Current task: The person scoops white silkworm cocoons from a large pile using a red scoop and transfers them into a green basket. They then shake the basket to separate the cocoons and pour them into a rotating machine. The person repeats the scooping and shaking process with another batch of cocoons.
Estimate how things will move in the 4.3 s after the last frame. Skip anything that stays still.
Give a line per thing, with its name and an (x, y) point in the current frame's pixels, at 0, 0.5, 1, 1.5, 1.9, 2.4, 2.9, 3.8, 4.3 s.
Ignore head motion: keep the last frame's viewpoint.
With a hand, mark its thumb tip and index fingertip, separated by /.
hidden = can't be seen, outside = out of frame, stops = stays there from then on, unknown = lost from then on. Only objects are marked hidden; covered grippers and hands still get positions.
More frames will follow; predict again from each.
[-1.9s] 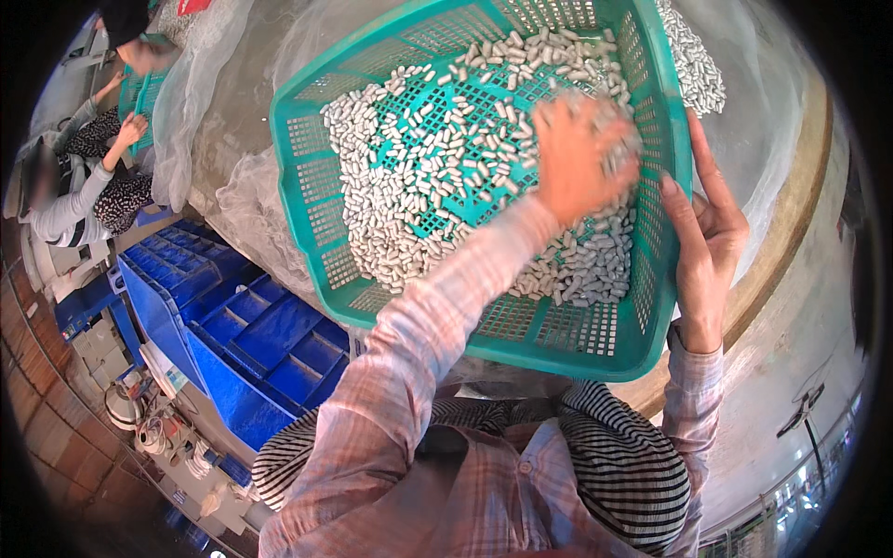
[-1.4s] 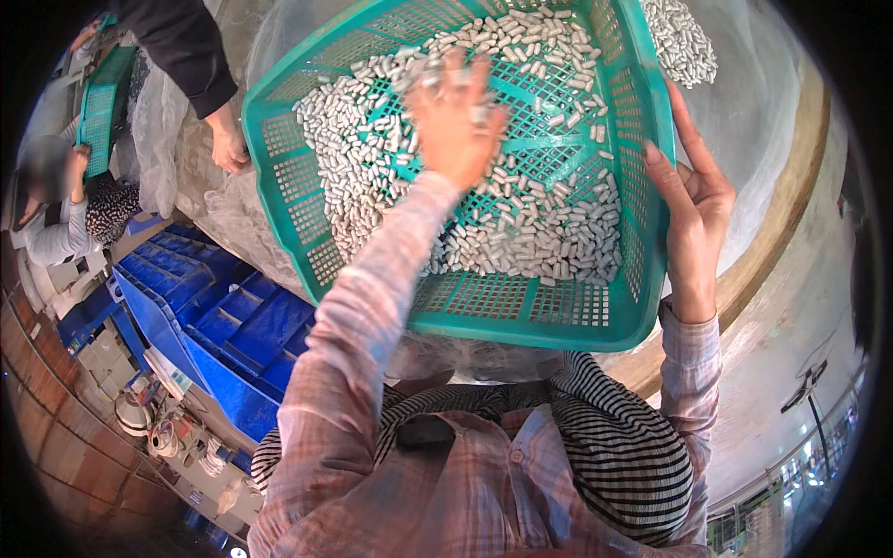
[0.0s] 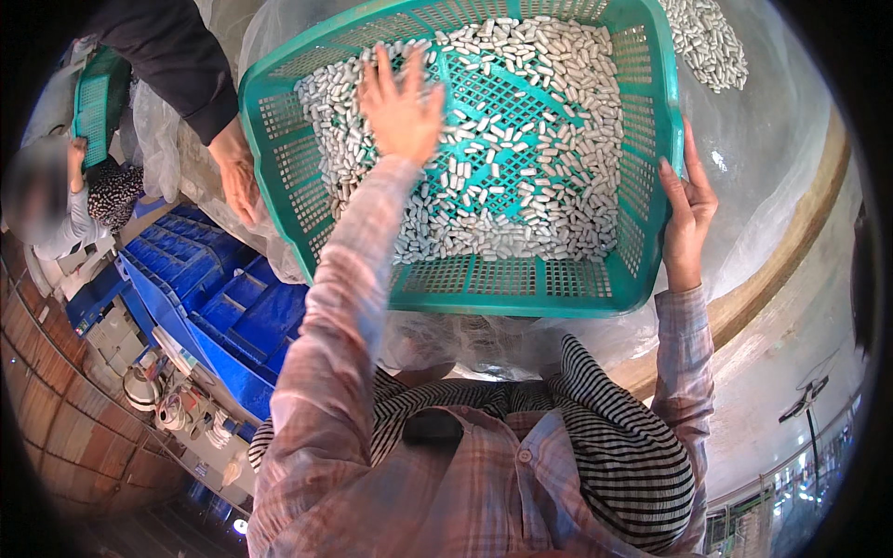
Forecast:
green plastic basket: (467, 151) (459, 152) (443, 169) (387, 186) (371, 191) (364, 185) (382, 180) (421, 153) (438, 161)
batch of white cocoons: (467, 146) (460, 147) (443, 169) (395, 200) (455, 172) (453, 167) (431, 159) (423, 159) (456, 149)
left hand: (454, 95)/(423, 52) (463, 258)/(499, 232) (301, 216)/(265, 194) (249, 275)/(197, 223) (271, 253)/(229, 215) (259, 247)/(215, 213) (261, 243)/(218, 208) (316, 218)/(281, 185) (353, 169)/(321, 139)
right hand: (662, 161)/(682, 122) (666, 154)/(685, 117) (669, 147)/(688, 110) (674, 150)/(663, 101) (443, 149)/(444, 94) (512, 182)/(480, 152) (424, 252)/(391, 224) (666, 205)/(679, 166) (672, 219)/(711, 127)

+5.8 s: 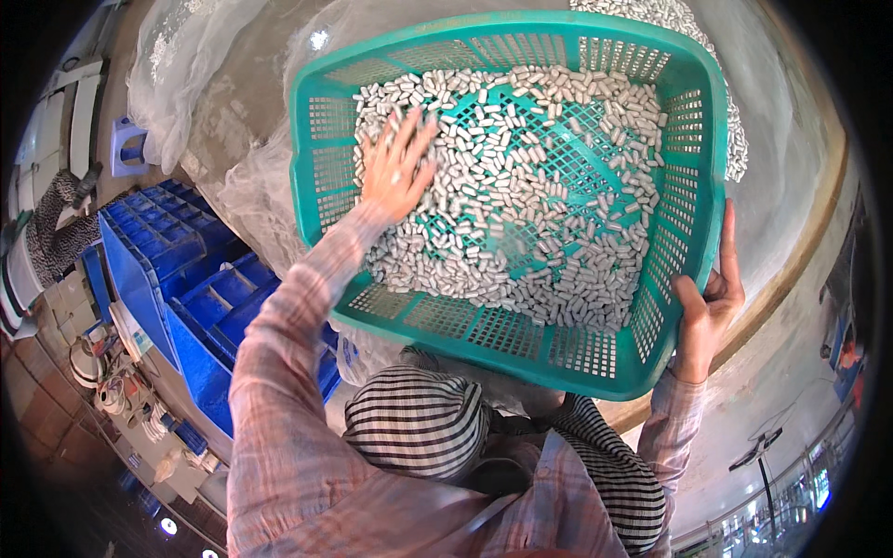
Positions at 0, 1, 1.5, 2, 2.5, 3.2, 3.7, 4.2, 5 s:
green plastic basket: (512, 199) (513, 210) (501, 199) (501, 194) (503, 200) (489, 465) outside outside (213, 546)
batch of white cocoons: (509, 202) (510, 190) (498, 190) (498, 186) (499, 187) (468, 439) outside outside (208, 542)
left hand: (444, 177)/(455, 141) (619, 286)/(651, 241) (435, 209)/(430, 166) (504, 296)/(531, 275) (346, 265)/(322, 242) (265, 489)/(236, 452) outside outside outside
right hand: (681, 280)/(725, 204) (683, 288)/(728, 212) (664, 265)/(695, 210) (665, 262)/(695, 211) (660, 265)/(673, 257) (751, 411)/(755, 394) unknown

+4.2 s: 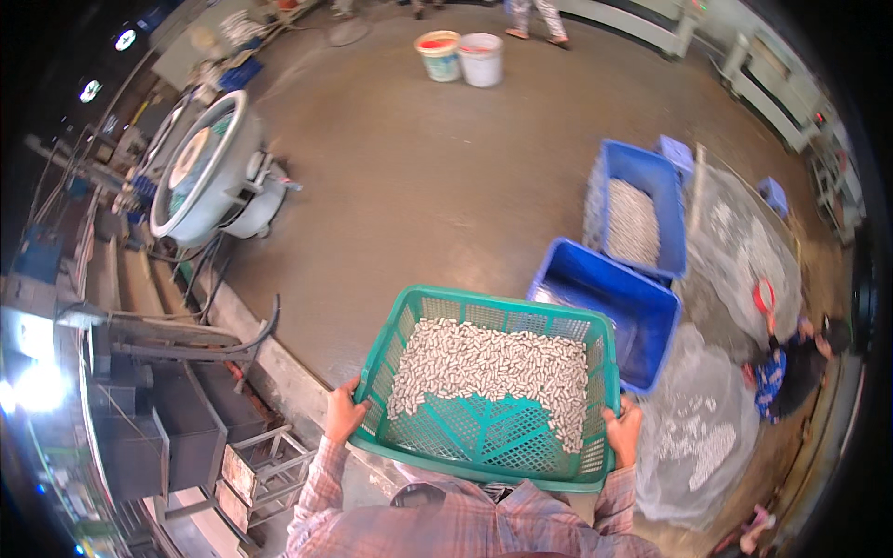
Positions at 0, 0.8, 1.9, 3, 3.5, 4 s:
green plastic basket: (488, 388) (363, 219) (339, 126) (354, 64) (379, 35) (409, 5)
batch of white cocoons: (488, 365) (356, 207) (338, 118) (355, 60) (380, 32) (409, 2)
left hand: (370, 407)/(365, 382) (285, 284)/(274, 274) (272, 170)/(269, 162) (295, 95)/(293, 92) (324, 57)/(321, 56) (358, 21)/(357, 21)
right hand: (607, 414)/(608, 405) (465, 178)/(464, 174) (414, 107)/(418, 105) (403, 50)/(409, 51) (420, 27)/(425, 28) outside

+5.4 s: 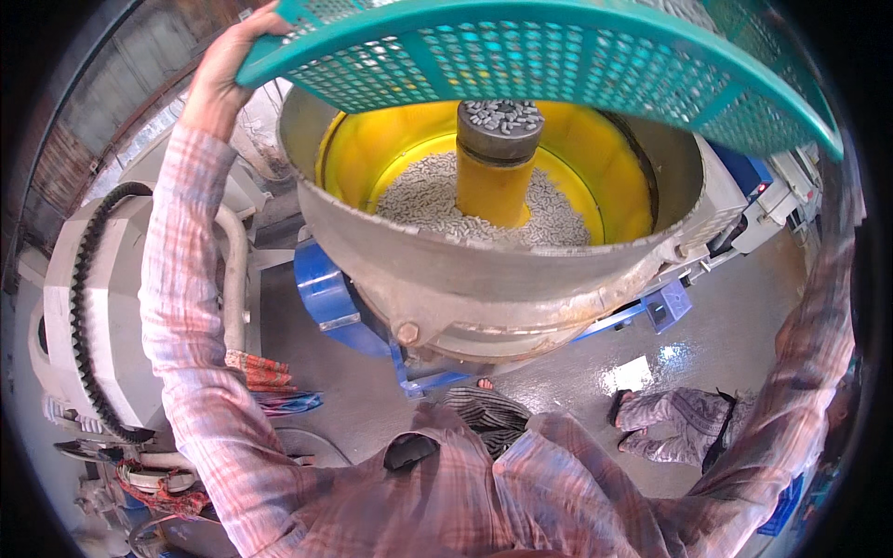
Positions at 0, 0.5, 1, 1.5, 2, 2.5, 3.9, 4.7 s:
green plastic basket: (544, 63) (545, 120) (527, 114) (528, 127) (546, 116) (510, 131) hidden outside
left hand: (282, 28)/(295, 7) (359, 85)/(362, 77) (334, 130)/(356, 79) (347, 100)/(367, 76) (308, 54)/(328, 39) (320, 111)/(326, 101) (210, 196)/(216, 184) (606, 370)/(602, 367)

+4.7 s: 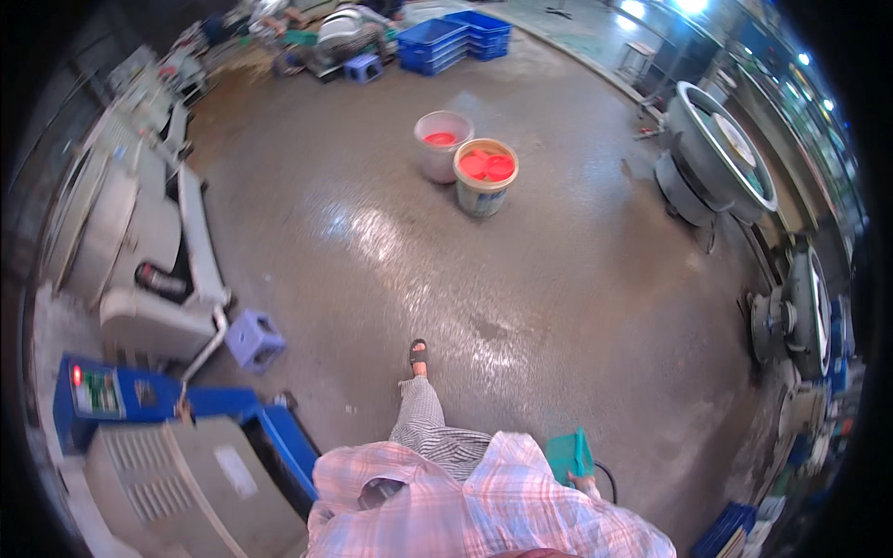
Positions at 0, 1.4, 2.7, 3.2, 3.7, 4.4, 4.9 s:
green plastic basket: (569, 456) (616, 170) (591, 60) (570, 37) outside outside (438, 5)
left hand: (337, 483)/(337, 480) (515, 86)/(513, 88) (530, 15)/(532, 15) (519, 42)/(517, 44) outside outside (445, 4)/(437, 6)
right hand: (563, 473)/(576, 468) (612, 174)/(619, 187) (595, 60)/(600, 65) (570, 37)/(574, 37) outside outside (453, 7)/(450, 9)

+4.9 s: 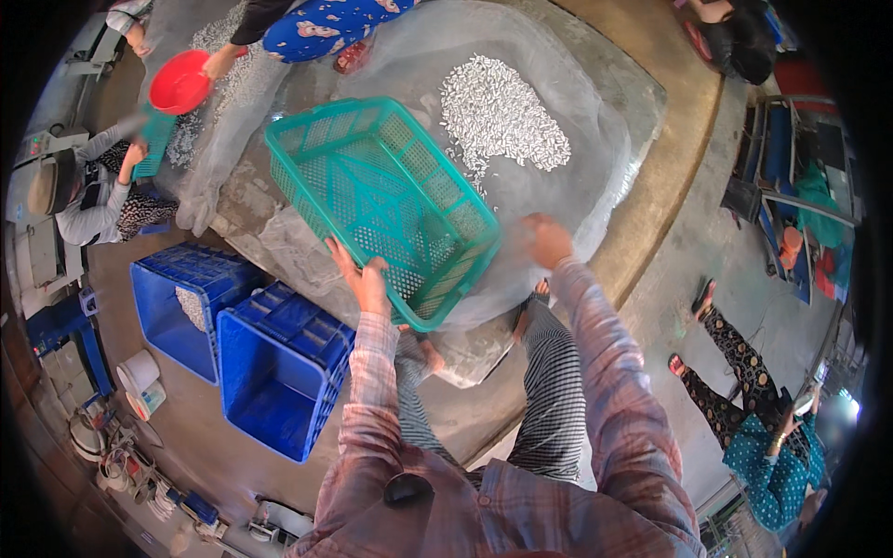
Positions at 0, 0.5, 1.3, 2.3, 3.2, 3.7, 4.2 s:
green plastic basket: (384, 209) (433, 164) (351, 123) (342, 202) (374, 202) (349, 199) (329, 208)
white mesh net: (502, 174) (502, 174) (440, 174) (488, 182) (495, 189) (478, 187) (466, 192)
batch of white cocoons: (500, 116) (500, 116) hidden (369, 177) (407, 182) (392, 183) (349, 195)
left hand: (380, 261)/(336, 230) (432, 185)/(381, 156) (418, 178)/(375, 146) (308, 291)/(296, 266) (317, 259)/(304, 214) (292, 252)/(270, 228) (294, 268)/(272, 258)
right hand: (516, 242)/(518, 219) (568, 109)/(587, 94) (428, 183)/(409, 172) (446, 212)/(449, 214) (432, 133)/(417, 131) (575, 107)/(573, 108) (587, 133)/(587, 139)

